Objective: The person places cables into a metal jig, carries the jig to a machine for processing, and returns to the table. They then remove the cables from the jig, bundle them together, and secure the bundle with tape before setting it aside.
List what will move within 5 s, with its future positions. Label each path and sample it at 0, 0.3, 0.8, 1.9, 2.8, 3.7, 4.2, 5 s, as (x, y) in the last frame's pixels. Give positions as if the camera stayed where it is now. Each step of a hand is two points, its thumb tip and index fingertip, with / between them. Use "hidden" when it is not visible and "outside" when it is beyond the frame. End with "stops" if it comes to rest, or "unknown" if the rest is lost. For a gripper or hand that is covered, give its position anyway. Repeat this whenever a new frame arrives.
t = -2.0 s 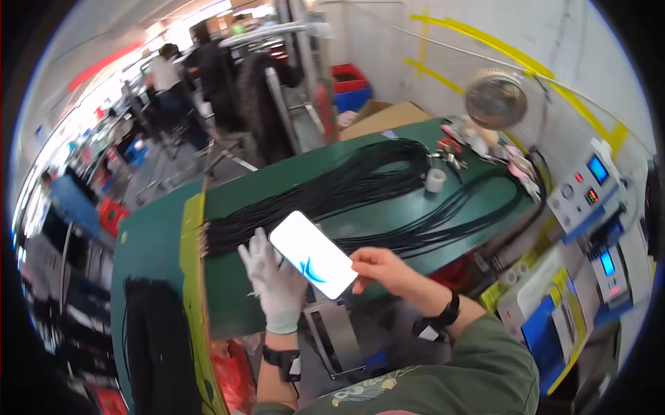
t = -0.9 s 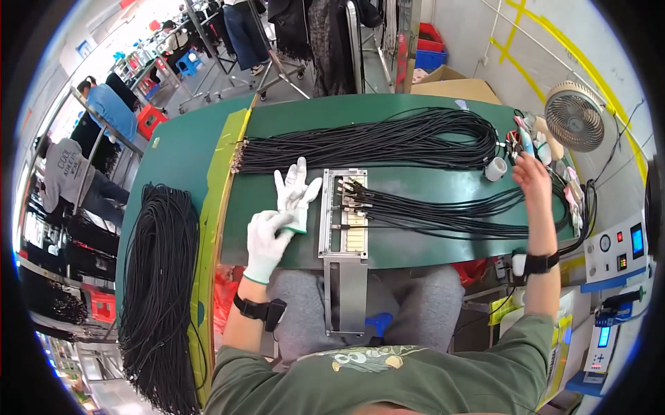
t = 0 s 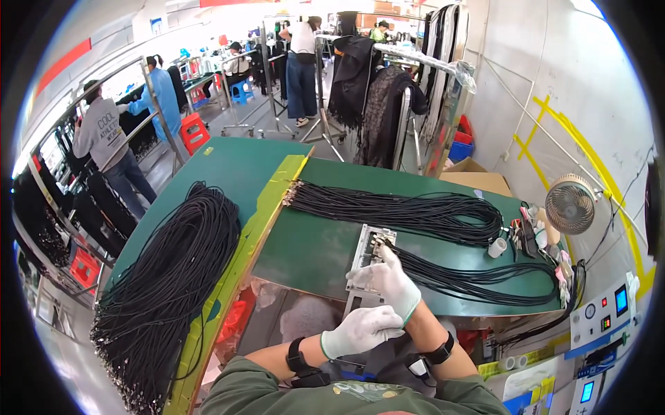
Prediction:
black cable: hidden hidden hidden (394, 257) (383, 275) (382, 282) (384, 276) (387, 279)
left hand: (400, 334)/(399, 325) (402, 353)/(403, 345) (393, 309)/(392, 303) (355, 279)/(357, 269) (370, 290)/(366, 285) (366, 299)/(363, 294) (348, 284)/(347, 277) (374, 301)/(374, 288)
right hand: (378, 253)/(351, 269) (393, 268)/(368, 267) (412, 269)/(416, 246) (402, 270)/(405, 269) (376, 294)/(377, 286) (378, 300)/(381, 295) (387, 292)/(390, 291) (398, 282)/(402, 278)

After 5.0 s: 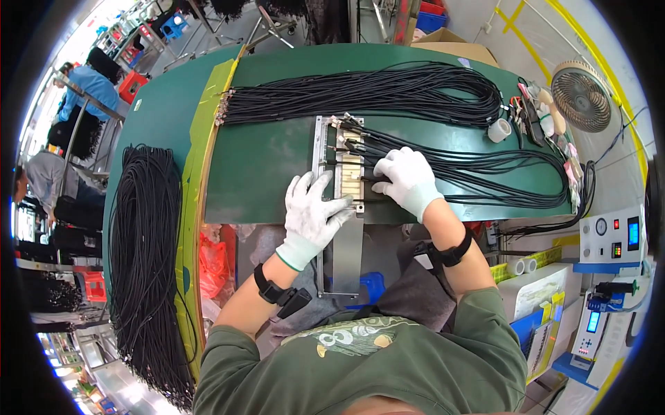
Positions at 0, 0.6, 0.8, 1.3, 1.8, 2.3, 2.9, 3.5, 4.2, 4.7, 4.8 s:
black cable: (369, 178) (348, 197) (350, 181) (347, 190) stops
black cable: hidden hidden hidden hidden hidden (367, 153) (343, 189) (344, 184) (356, 187) (349, 189) (349, 189)
left hand: (348, 215)/(346, 198) (335, 200)/(331, 197) (318, 193)/(317, 191) (308, 185)/(306, 181) (333, 194)/(328, 182) (349, 205)/(347, 191) (334, 190)/(328, 186) (307, 181)/(305, 177) (350, 201)/(346, 184) (322, 180)/(312, 177) (326, 184)/(317, 182)
right hand: (376, 183)/(380, 176) (349, 202)/(350, 195) (370, 187)/(373, 182) (369, 192)/(370, 187) (368, 192)/(369, 187) (382, 161)/(385, 157) (349, 195)/(351, 185) (366, 184)/(369, 181) (367, 186)/(370, 182) (370, 177)/(373, 169) (365, 181)/(366, 173)

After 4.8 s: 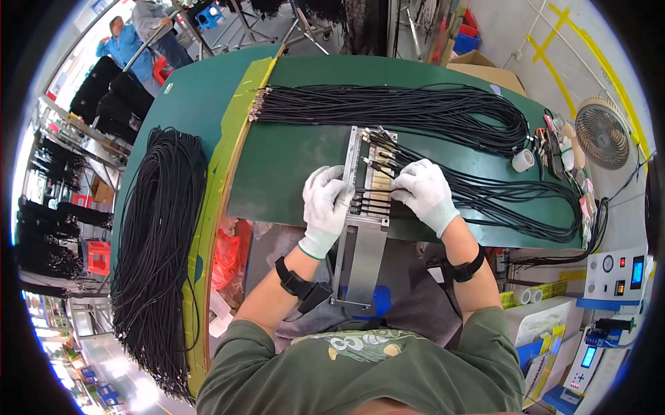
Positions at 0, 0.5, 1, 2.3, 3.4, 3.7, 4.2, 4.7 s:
left hand: (355, 193)/(346, 189) (350, 193)/(344, 192) (340, 185)/(338, 180) (363, 189)/(356, 185) (362, 190)/(357, 188) (347, 185)/(341, 185) (337, 177)/(334, 173) (373, 198)/(373, 181)
right hand: (392, 195)/(394, 187) (395, 195)/(397, 190) (392, 193)/(394, 190) (397, 190)/(399, 183) (372, 198)/(374, 188) (386, 189)/(389, 183) (393, 182)/(397, 181) (392, 184)/(397, 181)

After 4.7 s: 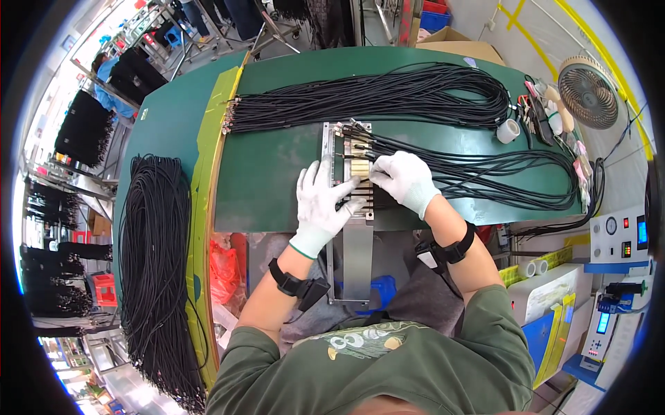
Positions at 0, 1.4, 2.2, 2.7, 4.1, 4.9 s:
left hand: (355, 193)/(353, 176) (345, 184)/(338, 182) (322, 173)/(318, 172) (333, 177)/(332, 166) (338, 166)/(342, 133) (348, 179)/(349, 166)
right hand: (374, 175)/(378, 172) (352, 189)/(353, 181) (376, 173)/(377, 169) (378, 174)/(380, 171) (451, 190)/(428, 198) (455, 201)/(438, 207)

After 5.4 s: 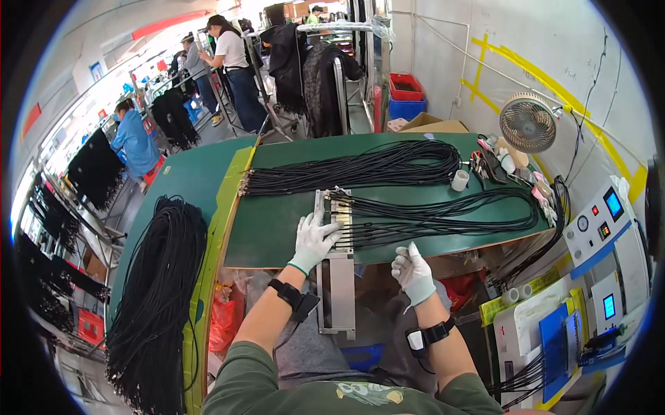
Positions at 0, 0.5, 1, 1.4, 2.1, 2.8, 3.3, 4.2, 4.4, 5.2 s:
black cable: hidden hidden hidden hidden hidden hidden (354, 209) (351, 206) (340, 217) (338, 223)
left hand: (339, 236)/(340, 226) (339, 235)/(339, 224) (340, 235)/(340, 224) (341, 235)/(341, 225) (340, 235)/(341, 225) (334, 237)/(333, 227) (336, 241)/(334, 233) (326, 234)/(322, 225) (327, 225)/(322, 221) (328, 227)/(325, 226)
right hand: (415, 242)/(400, 251) (404, 243)/(391, 253) (403, 244)/(391, 254) (403, 244)/(391, 254) (400, 247)/(388, 257) (389, 220)/(382, 228) (371, 215)/(372, 210) (366, 211)/(367, 210) (357, 219)/(357, 216) (349, 234)/(349, 227)

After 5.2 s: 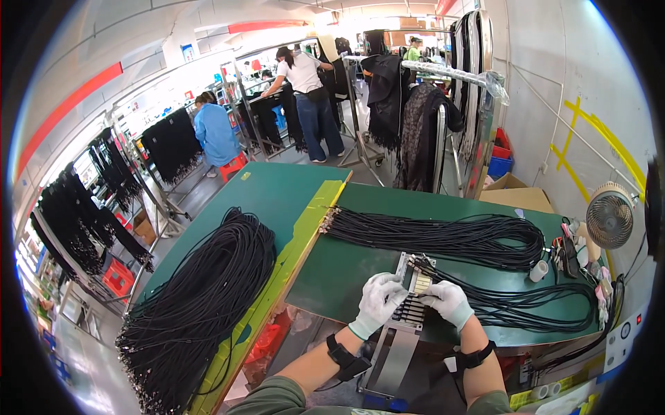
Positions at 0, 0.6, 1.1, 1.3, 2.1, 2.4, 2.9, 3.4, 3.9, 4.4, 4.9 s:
black cable: hidden hidden hidden hidden hidden hidden (433, 277) (426, 287) (418, 302) (415, 304) (417, 296)
left hand: (404, 295)/(401, 291) (410, 301)/(404, 300) (395, 294)/(391, 293) (387, 287)/(383, 287) (389, 290)/(389, 286) (401, 294)/(402, 286) (412, 307)/(416, 296) (413, 310)/(415, 299) (414, 297)/(403, 295) (415, 300)/(402, 298) (393, 290)/(389, 287)
right hand: (420, 304)/(423, 296) (413, 310)/(416, 302) (416, 306)/(418, 299) (425, 302)/(427, 298) (434, 295)/(436, 293) (431, 296)/(433, 293) (439, 287)/(443, 284) (438, 291)/(441, 289) (420, 305)/(423, 298) (420, 307)/(422, 300) (432, 302)/(433, 297)

